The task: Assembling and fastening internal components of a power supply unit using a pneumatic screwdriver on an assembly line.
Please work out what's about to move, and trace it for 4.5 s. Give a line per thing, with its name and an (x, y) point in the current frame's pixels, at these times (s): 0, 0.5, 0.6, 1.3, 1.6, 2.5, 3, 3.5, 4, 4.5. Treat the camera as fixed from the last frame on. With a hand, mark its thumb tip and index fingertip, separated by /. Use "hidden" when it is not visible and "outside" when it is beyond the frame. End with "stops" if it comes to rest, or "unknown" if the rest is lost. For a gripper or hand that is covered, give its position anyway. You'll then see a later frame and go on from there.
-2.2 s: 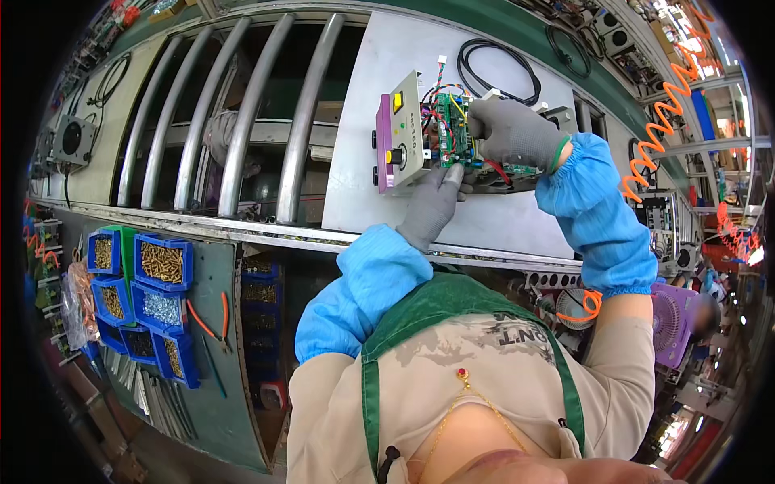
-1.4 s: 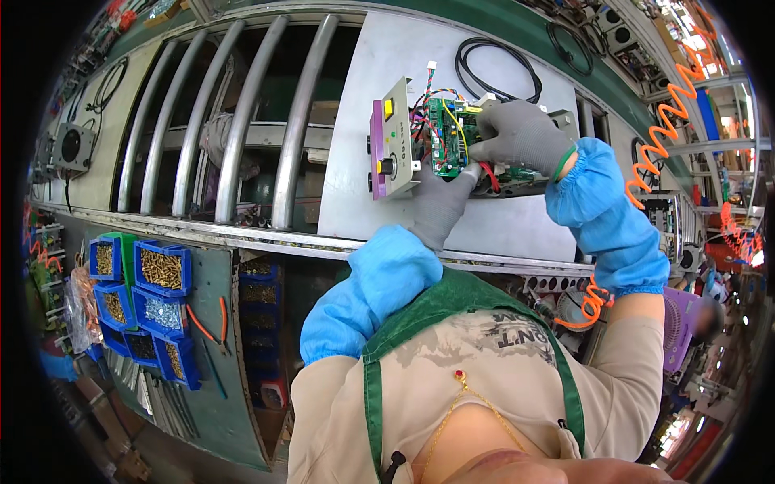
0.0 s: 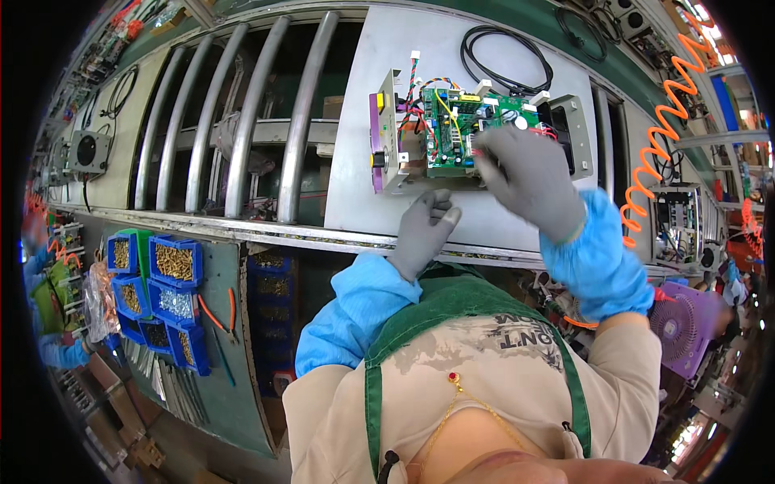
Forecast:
pneumatic screwdriver: hidden hidden hidden (553, 309) (482, 277) (371, 299) (405, 291) (412, 290) (436, 296) (442, 306)
orange coiled air hose: (658, 145) (658, 145) (658, 145) (663, 196) (590, 219) (347, 379) (473, 418) (576, 333) (619, 336) (632, 320)
left hand: (456, 214)/(446, 197) (440, 218)/(438, 195) (432, 228)/(427, 202) (416, 261)/(413, 262) (435, 294)/(433, 262) (195, 328)/(193, 326) (184, 336)/(178, 333) (292, 233)/(295, 216) (366, 209)/(371, 195) (379, 217)/(387, 201)
right hand: (484, 161)/(484, 152) (509, 255)/(514, 251) (533, 270)/(544, 264) (549, 313)/(550, 299) (509, 311)/(509, 276) (383, 315)/(378, 294) (424, 311)/(412, 288) (432, 340)/(421, 267) (444, 345)/(446, 280) (453, 346)/(443, 286)

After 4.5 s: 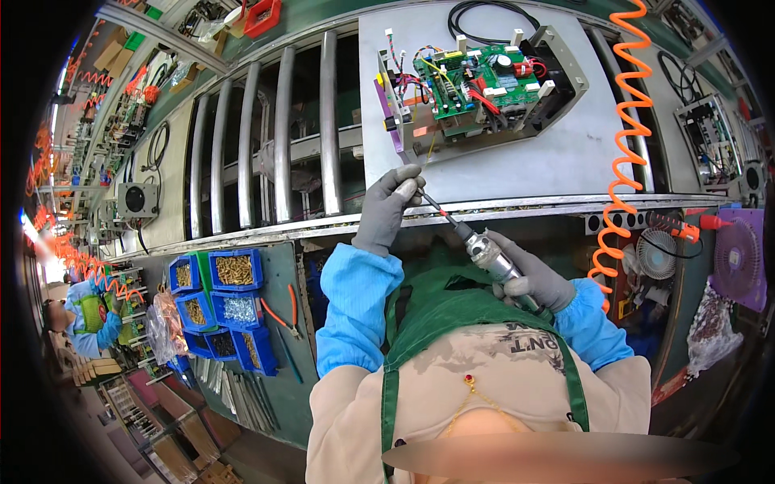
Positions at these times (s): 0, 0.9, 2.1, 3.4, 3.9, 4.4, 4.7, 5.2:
pneumatic screwdriver: (488, 254) (512, 248) (462, 227) (451, 227) stops
orange coiled air hose: (630, 139) (616, 180) (581, 191) (567, 186) (561, 182) (555, 176) (562, 179) (561, 174)
small brass screw: (418, 189) (469, 174) (433, 158) hidden hidden hidden hidden hidden
left hand: (411, 183)/(416, 169) (442, 168)/(442, 162) (424, 157)/(425, 154) (424, 169)/(422, 136) (428, 165)/(420, 134) (430, 164)/(419, 137) (432, 163)/(427, 142) (425, 160)/(423, 151)
right hand: (506, 292)/(487, 237) (519, 279)/(513, 230) (457, 255)/(468, 210) (446, 255)/(455, 212) (441, 252)/(455, 210) (438, 250)/(452, 212) (440, 247)/(459, 206) (441, 247)/(457, 206)

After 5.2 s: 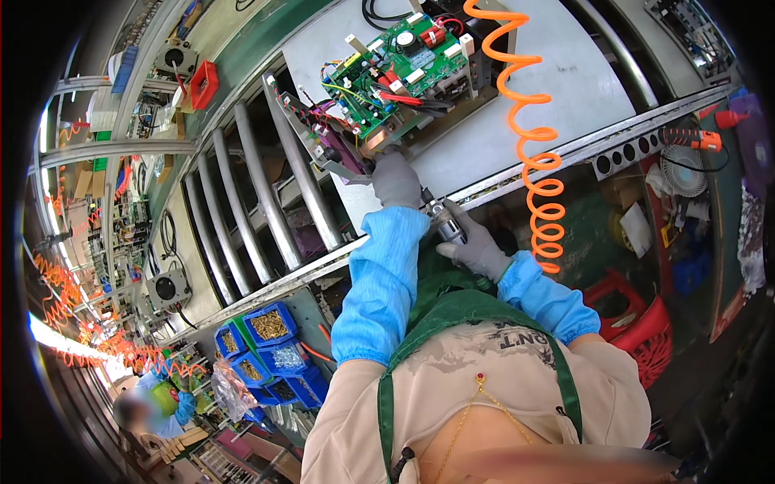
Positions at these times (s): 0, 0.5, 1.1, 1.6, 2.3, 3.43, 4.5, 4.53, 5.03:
pneumatic screwdriver: (444, 223) (495, 222) (512, 206) (517, 204) (442, 254) (380, 305) (415, 264) (427, 258) (586, 191)
long silver metal bar: hidden hidden hidden hidden hidden hidden (236, 354) (235, 331) (456, 160)
orange coiled air hose: (533, 134) (574, 118) (568, 77) (598, 35) (518, 45) (396, 152) (415, 40) (434, 24) (618, 17)
brass screw: hidden hidden hidden hidden hidden (311, 292) (300, 216) (306, 201) (497, 45)
left hand: (399, 164)/(394, 155) (407, 182)/(394, 159) (402, 153)/(382, 157) (382, 218)/(380, 216) (270, 323)/(269, 324) (298, 300)/(299, 282) (240, 355)/(233, 345) (244, 336)/(236, 325) (444, 179)/(438, 157)
right hand: (443, 248)/(447, 200) (498, 240)/(502, 204) (519, 222)/(515, 188) (522, 201)/(511, 200) (458, 278)/(439, 237) (401, 332)/(391, 297) (444, 307)/(429, 265) (455, 304)/(439, 259) (607, 243)/(570, 197)

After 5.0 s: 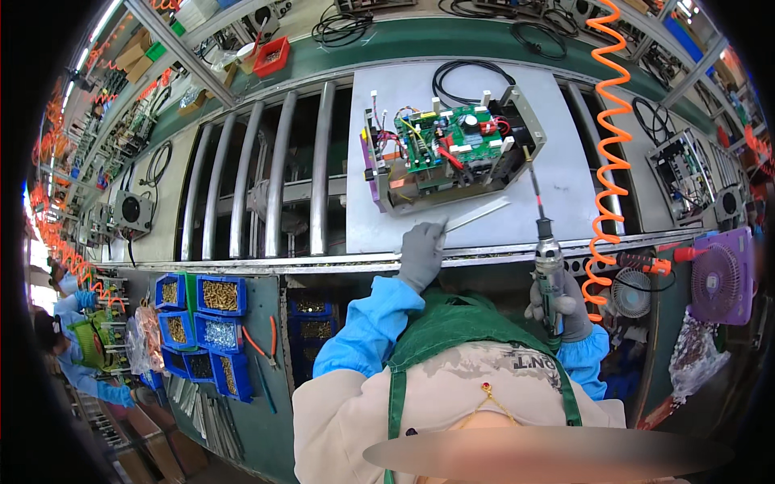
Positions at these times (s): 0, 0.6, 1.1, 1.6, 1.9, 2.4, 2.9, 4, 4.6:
pneumatic screwdriver: (550, 267) (576, 263) (570, 267) (551, 267) (540, 254) (539, 242) (541, 234) (530, 241) (530, 240)
long silver metal bar: (458, 223) (462, 146) (459, 144) (463, 144) (460, 146) stops
orange coiled air hose: (612, 157) (598, 133) (584, 136) (591, 169) (598, 181) (593, 170) (578, 134) (581, 161) (579, 163)
brass screw: (527, 152) (565, 142) (564, 149) (533, 160) (515, 157) (511, 150) hidden hidden hidden
left hand: (440, 235)/(443, 216) (449, 157)/(462, 134) (448, 152)/(455, 137) (448, 154)/(458, 138) (448, 151)/(455, 140) (447, 153)/(455, 139) (355, 237)/(345, 219) (191, 304)/(197, 300) (414, 190)/(419, 178)
right hand: (557, 303)/(535, 272) (588, 306)/(558, 267) (579, 309)/(554, 272) (561, 301)/(538, 273) (546, 284)/(531, 260) (549, 271)/(533, 243) (556, 258)/(542, 226) (546, 261)/(531, 231) (545, 262)/(534, 221)

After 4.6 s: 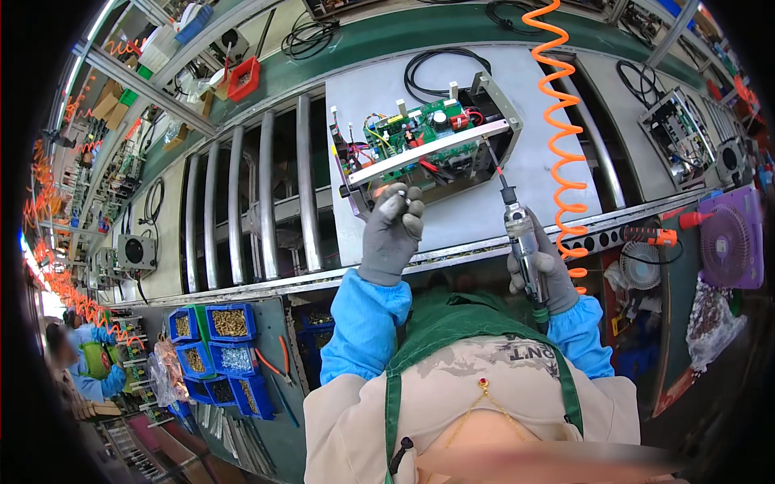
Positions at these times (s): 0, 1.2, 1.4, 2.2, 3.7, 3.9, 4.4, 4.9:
pneumatic screwdriver: (521, 234) (519, 235) (517, 233) (515, 234) (518, 232) (518, 232) (518, 233) (497, 276)
long silver metal bar: (429, 149) (433, 150) (436, 148) (489, 129) (486, 129) (486, 129) (435, 149) (426, 149)
left hand: (393, 198)/(397, 184) (463, 125)/(471, 118) (470, 131)/(481, 120) (470, 141)/(481, 120) (473, 146)/(476, 124) (470, 145)/(472, 125) (478, 154)/(476, 103) (403, 265)/(402, 259)
right hand: (537, 256)/(524, 211) (538, 260)/(523, 215) (535, 262)/(521, 216) (521, 269)/(523, 217) (521, 269)/(527, 212) (521, 268)/(523, 215) (520, 268)/(525, 215) (518, 289)/(489, 278)

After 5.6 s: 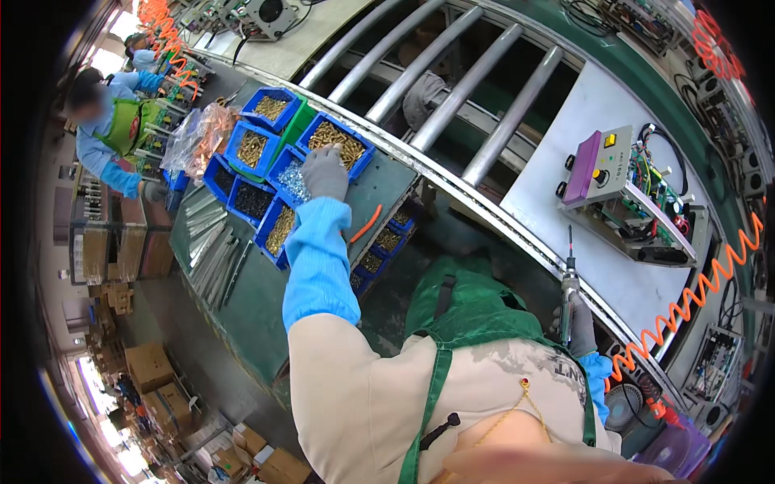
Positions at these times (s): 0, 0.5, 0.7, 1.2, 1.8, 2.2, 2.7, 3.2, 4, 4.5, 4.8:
pneumatic screwdriver: (569, 296) (571, 299) (569, 299) (577, 308) (581, 312) (579, 318) (604, 330) (618, 332) (616, 313) (616, 315) (622, 316)
orange coiled air hose: (690, 300) (709, 288) (704, 286) (709, 307) (707, 303) (708, 306) (702, 322) (697, 318) (691, 309) (691, 317) (693, 317)
brass screw: hidden hidden (550, 210) (564, 225) (568, 228) (563, 235) (618, 237) (648, 244) hidden hidden hidden
left hand: (336, 158)/(335, 149) (443, 168)/(450, 162) (540, 208)/(546, 209) (563, 216)/(564, 222) (569, 220)/(570, 227) (565, 231)/(566, 234) (537, 217)/(540, 211) (536, 216)/(541, 207) (647, 212)/(654, 209) (640, 213)/(645, 210) (640, 214)/(644, 211)
right hand: (577, 293)/(563, 301) (571, 329)/(582, 284) (560, 339)/(577, 282) (567, 351)/(586, 297) (570, 353)/(589, 300) (571, 357)/(587, 305) (591, 364)/(611, 319) (604, 364)/(629, 320) (602, 344)/(623, 304) (601, 343)/(625, 306) (606, 343)/(635, 308)

